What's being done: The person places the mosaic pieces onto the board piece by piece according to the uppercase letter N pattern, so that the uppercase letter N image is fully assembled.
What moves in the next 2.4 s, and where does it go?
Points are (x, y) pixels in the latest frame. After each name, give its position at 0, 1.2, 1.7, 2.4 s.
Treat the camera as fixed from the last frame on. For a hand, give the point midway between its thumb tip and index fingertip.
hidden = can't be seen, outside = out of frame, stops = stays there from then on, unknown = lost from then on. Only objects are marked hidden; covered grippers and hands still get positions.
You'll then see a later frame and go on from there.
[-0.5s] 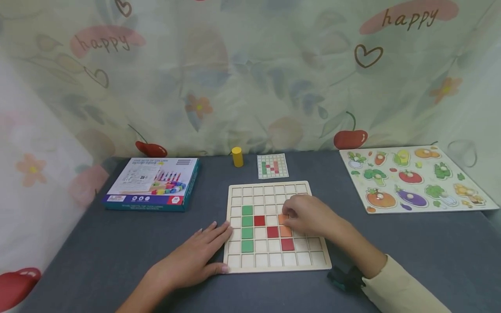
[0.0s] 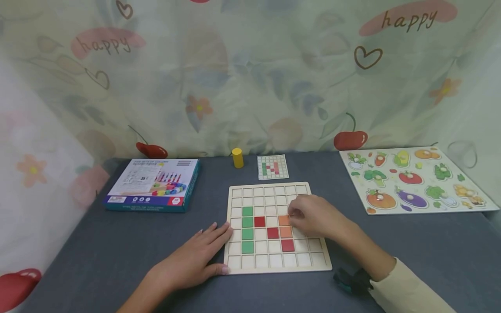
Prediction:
orange square mosaic tile: hidden (333, 211) (328, 210) (304, 208)
right hand: (289, 217) (332, 211) (328, 211) (307, 208)

